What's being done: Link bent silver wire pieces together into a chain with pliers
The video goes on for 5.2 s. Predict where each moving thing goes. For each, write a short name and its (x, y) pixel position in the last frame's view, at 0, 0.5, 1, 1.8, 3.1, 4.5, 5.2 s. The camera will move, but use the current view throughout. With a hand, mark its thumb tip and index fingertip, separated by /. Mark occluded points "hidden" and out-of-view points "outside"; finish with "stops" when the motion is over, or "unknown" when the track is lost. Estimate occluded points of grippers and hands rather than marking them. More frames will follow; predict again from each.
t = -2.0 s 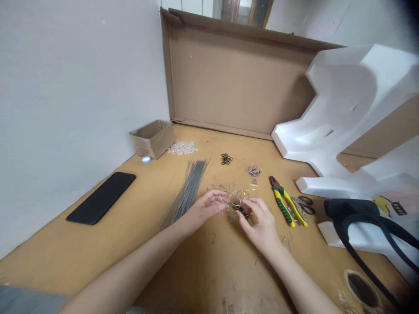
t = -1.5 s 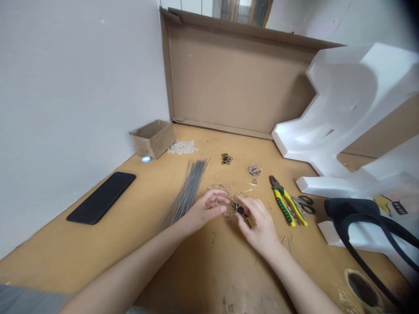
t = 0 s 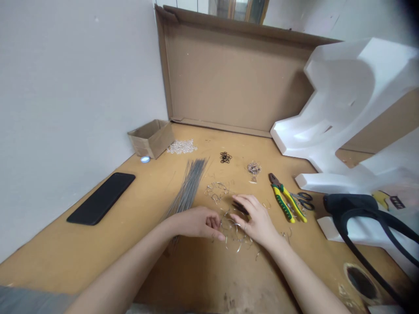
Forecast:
linked bent silver wire assembly: (232, 234) (227, 227) (224, 227) (240, 207) (229, 215) (223, 222) (219, 226)
left hand: (225, 239)/(218, 233) (226, 221)/(229, 215) (222, 212)/(224, 208) (228, 217)/(232, 204) (217, 216)/(210, 222) (217, 224)/(224, 217) (217, 225)/(217, 223)
right hand: (234, 215)/(232, 198) (234, 217)/(228, 206) (233, 217)/(230, 213) (247, 197)/(244, 199) (244, 203)/(240, 202) (237, 224)/(229, 225) (227, 232)/(229, 226)

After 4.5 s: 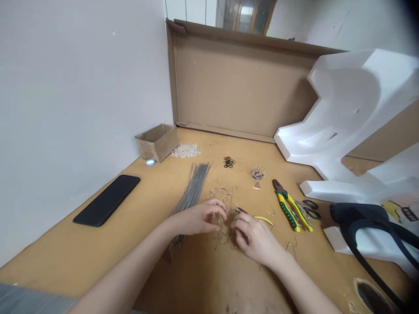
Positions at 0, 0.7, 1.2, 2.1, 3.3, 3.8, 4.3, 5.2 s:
linked bent silver wire assembly: (226, 229) (223, 233) (225, 235) (228, 222) (227, 230) (234, 215) (240, 216) (241, 213)
left hand: (220, 231)/(227, 224) (221, 232)/(220, 230) (228, 237)/(221, 236) (227, 227)/(222, 230) (216, 217)/(225, 216) (218, 195)/(216, 193) (230, 218)/(228, 215) (227, 220)/(231, 216)
right hand: (241, 232)/(232, 232) (230, 239)/(232, 233) (245, 234)/(233, 232) (239, 229)/(235, 221) (240, 218)/(236, 220) (246, 208)/(245, 211) (248, 207)/(247, 210) (252, 206)/(251, 207)

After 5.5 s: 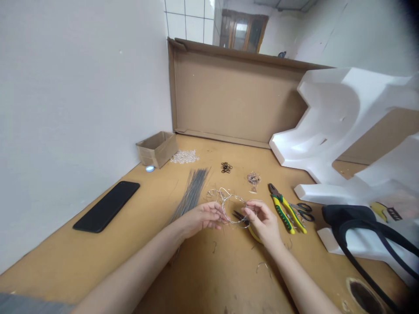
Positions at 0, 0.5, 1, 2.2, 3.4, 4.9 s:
linked bent silver wire assembly: (233, 208) (238, 205) (240, 208) (231, 221) (234, 226) (235, 234)
left hand: (222, 216)/(223, 214) (222, 211)/(223, 208) (230, 219)/(233, 218) (230, 236)/(236, 203) (233, 235)/(236, 218) (235, 242)/(239, 224)
right hand: (246, 211)/(247, 206) (243, 217)/(250, 197) (236, 219)/(249, 194) (234, 222)/(236, 222) (245, 233)/(245, 225) (239, 239)/(240, 233)

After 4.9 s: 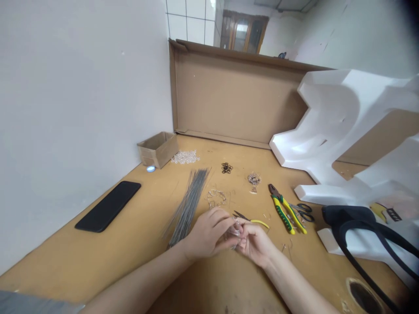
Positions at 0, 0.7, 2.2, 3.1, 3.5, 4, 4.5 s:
linked bent silver wire assembly: (235, 234) (227, 249) (211, 228) (213, 232) (214, 235) stops
left hand: (235, 242)/(239, 224) (228, 230)/(229, 241) (211, 193)/(205, 214) (213, 195)/(208, 218) (214, 197)/(209, 219) stops
right hand: (240, 239)/(240, 233) (229, 248)/(231, 243) (226, 248)/(220, 225) (225, 239)/(220, 231) (226, 233)/(225, 236) (223, 236)/(228, 238) (224, 233)/(228, 238)

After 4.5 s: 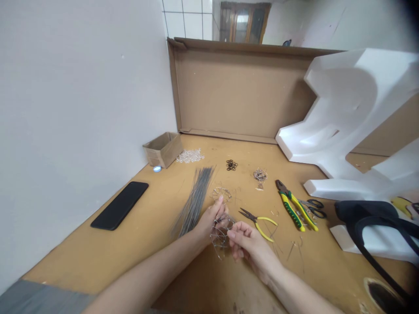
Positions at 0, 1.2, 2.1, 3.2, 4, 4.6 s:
right hand: (230, 231)/(234, 236) (228, 233)/(227, 232) (233, 232)/(227, 223) (225, 236)/(230, 231) (228, 235)/(229, 232) (226, 246)/(228, 239)

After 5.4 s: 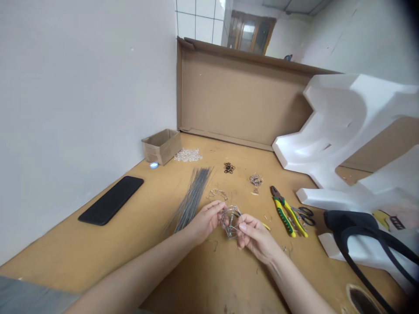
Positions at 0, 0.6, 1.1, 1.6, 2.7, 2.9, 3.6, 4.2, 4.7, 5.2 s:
linked bent silver wire assembly: (230, 221) (218, 233) (216, 232) (214, 230) (217, 229) (217, 230) stops
left hand: (226, 204)/(226, 210) (224, 202)/(219, 221) (224, 202)/(216, 220) (221, 201)/(214, 219) (222, 200)/(215, 218) (223, 201)/(215, 218) (221, 200)/(214, 219) (222, 201)/(217, 219) (222, 201)/(215, 219) (224, 201)/(218, 220)
right hand: (240, 225)/(240, 227) (230, 234)/(226, 236) (226, 244)/(223, 230) (227, 243)/(226, 220) (229, 240)/(219, 237) (230, 239)/(219, 233) (228, 238)/(231, 223) (225, 242)/(223, 222) (225, 243)/(224, 224) (228, 240)/(218, 235)

